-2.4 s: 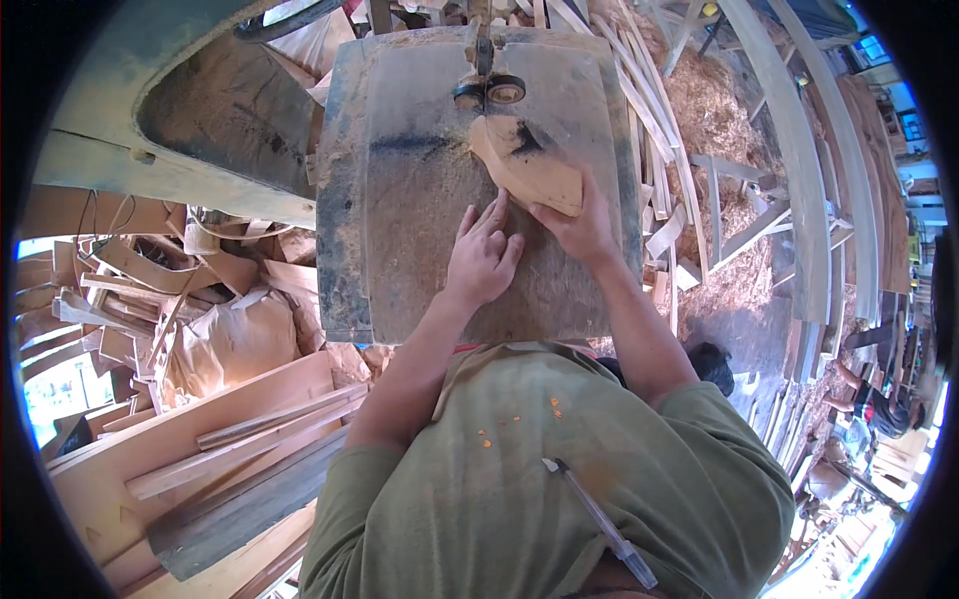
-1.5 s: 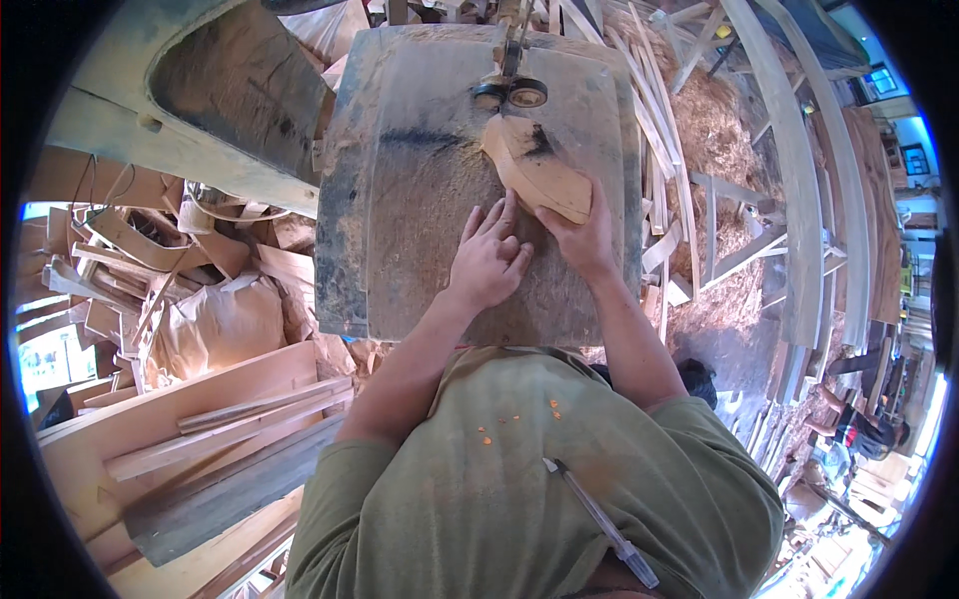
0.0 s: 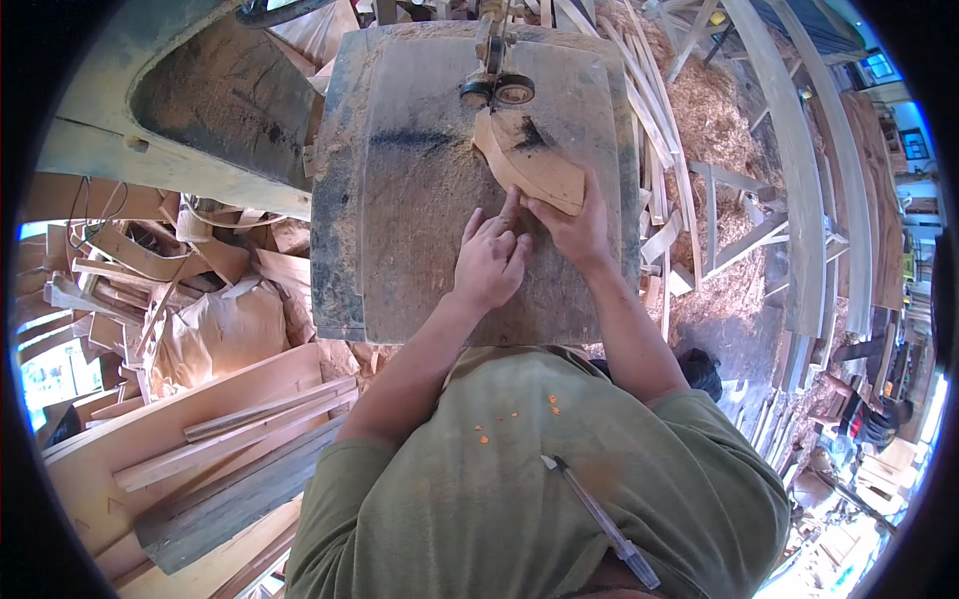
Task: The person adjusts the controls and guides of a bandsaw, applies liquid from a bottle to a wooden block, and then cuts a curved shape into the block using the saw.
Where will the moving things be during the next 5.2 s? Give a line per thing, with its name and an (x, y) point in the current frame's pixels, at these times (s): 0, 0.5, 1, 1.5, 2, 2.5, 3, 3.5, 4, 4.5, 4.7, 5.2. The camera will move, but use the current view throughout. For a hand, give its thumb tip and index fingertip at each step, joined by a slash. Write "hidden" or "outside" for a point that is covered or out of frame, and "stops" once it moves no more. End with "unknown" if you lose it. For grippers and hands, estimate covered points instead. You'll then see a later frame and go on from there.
left hand: (525, 243)/(511, 253) (524, 240)/(511, 249) (525, 239)/(515, 246) (522, 235)/(514, 241) (523, 233)/(517, 236) (524, 232)/(518, 235) (521, 229)/(513, 237) (528, 235)/(514, 246) (530, 238)/(519, 246) (530, 233)/(523, 239) stops

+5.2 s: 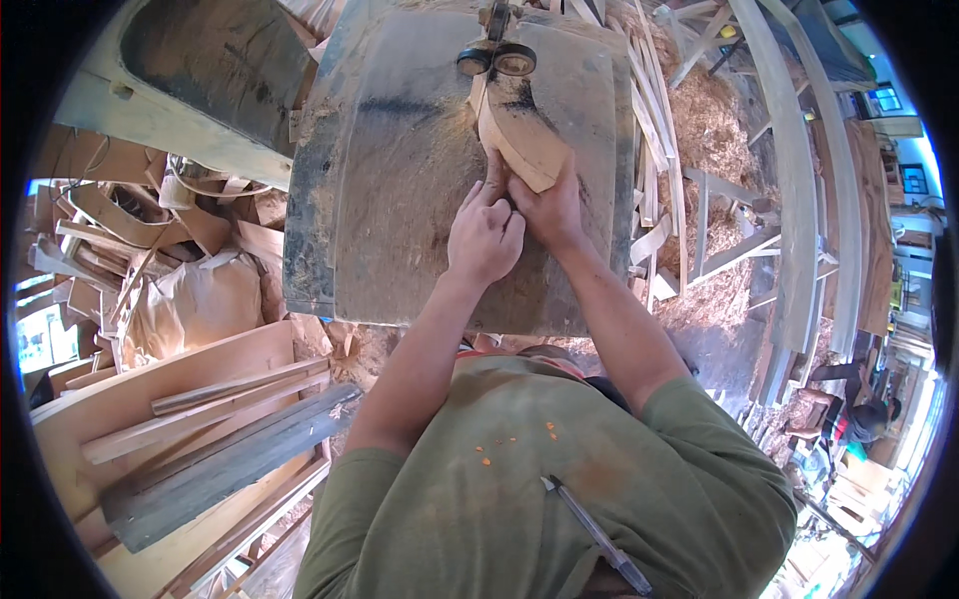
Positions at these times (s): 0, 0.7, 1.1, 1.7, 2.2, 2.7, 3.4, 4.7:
curved wooden block with a black mark: (518, 135) (513, 131) (513, 129) (510, 129) (508, 128) (506, 122) (503, 110) (557, 204)
left hand: (516, 214)/(507, 219) (498, 207)/(493, 216) (513, 199)/(496, 171) (505, 193)/(497, 176) (499, 193)/(492, 190) (482, 182)/(469, 182) (486, 162)/(455, 180) (463, 58)/(442, 65)
right hand: (514, 174)/(545, 147) (501, 171)/(535, 147) (520, 190)/(539, 140) (512, 183)/(530, 142) (501, 184)/(533, 151) (579, 83)/(573, 80) (531, 46)/(519, 44) (586, 135)/(558, 137)

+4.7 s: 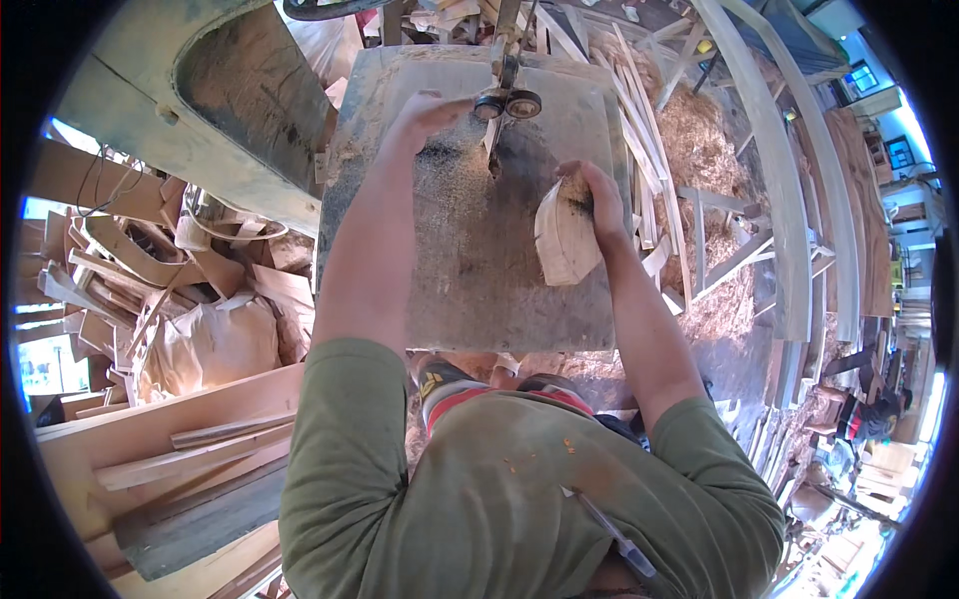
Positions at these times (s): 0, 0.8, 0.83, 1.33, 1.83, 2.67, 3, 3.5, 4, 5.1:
curved wooden block with a black mark: (566, 231) (564, 227) (562, 225) (544, 177) (530, 160) (512, 142) stops
thin wooden offcut: (491, 135) (455, 139) (455, 139) (306, 372) hidden hidden hidden hidden hidden hidden
left hand: (473, 103)/(455, 110) (441, 118)/(430, 116) (437, 126)/(424, 122) (307, 386)/(302, 389) (392, 294)/(387, 309) (499, 191)/(458, 209) (499, 185)/(462, 206) (494, 189)/(454, 206) (494, 182)/(454, 207) (487, 175)/(439, 190)
right hand: (587, 166)/(562, 171) (583, 163)/(558, 159) (581, 163)/(558, 159) (569, 126)/(556, 124) (550, 109)/(539, 101) (533, 95)/(526, 85) (541, 87)/(536, 84) (551, 85)/(534, 98) (551, 86)/(535, 93) (559, 82)/(541, 88)

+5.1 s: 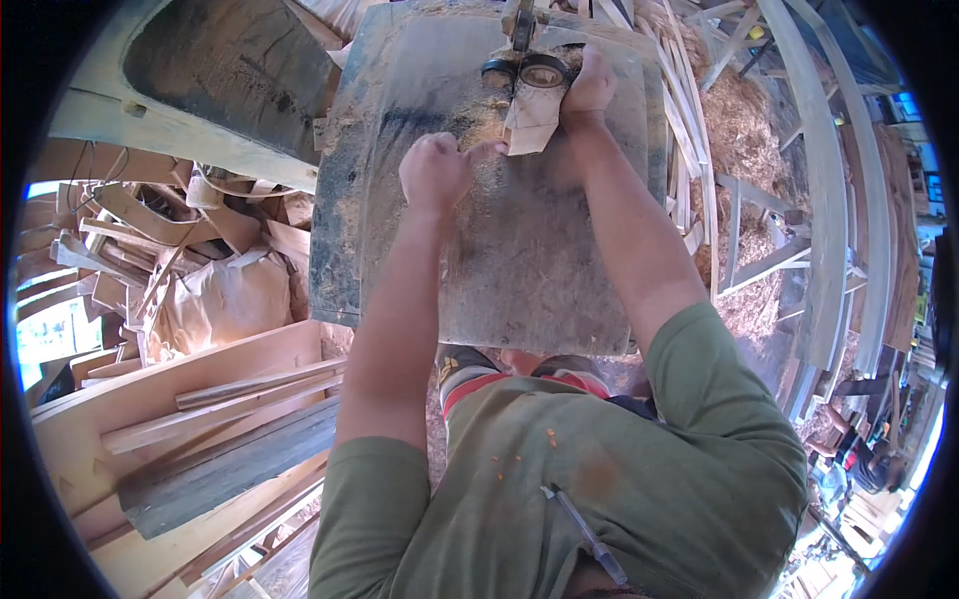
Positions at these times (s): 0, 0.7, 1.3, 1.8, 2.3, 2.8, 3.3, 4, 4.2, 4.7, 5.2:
left hand: (501, 147)/(448, 160) (501, 150)/(445, 162) (502, 147)/(449, 162) (507, 149)/(450, 163) (505, 149)/(448, 165) (506, 148)/(449, 167) (501, 143)/(449, 164) (503, 141)/(451, 165) (504, 137)/(449, 164) (503, 135)/(450, 162) (396, 133)/(382, 164)
right hand: (592, 47)/(572, 52) (598, 51)/(575, 60) (596, 52)/(577, 58) (579, 57)/(574, 42) (572, 54)/(578, 40) (572, 53)/(574, 41) (570, 54)/(578, 40) stops

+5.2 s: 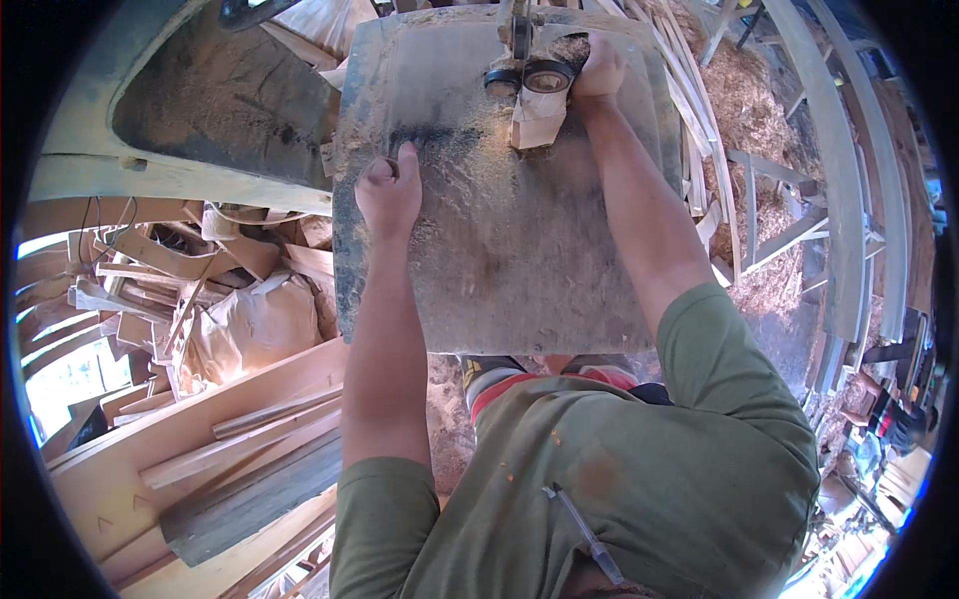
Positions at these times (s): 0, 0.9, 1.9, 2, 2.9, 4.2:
curved wooden block with a black mark: (542, 103) (552, 101) (555, 99) (555, 99) (561, 97) (628, 248)
left hand: (407, 149)/(397, 182) (407, 153)/(398, 181) (404, 153)/(397, 181) (403, 153)/(397, 181) (399, 154)/(402, 173) (469, 173)/(454, 185)
right hand: (573, 46)/(582, 32) (580, 42)/(578, 31) (598, 37)/(590, 37) (601, 36)/(588, 38) (597, 40)/(604, 33) (673, 266)/(681, 250)

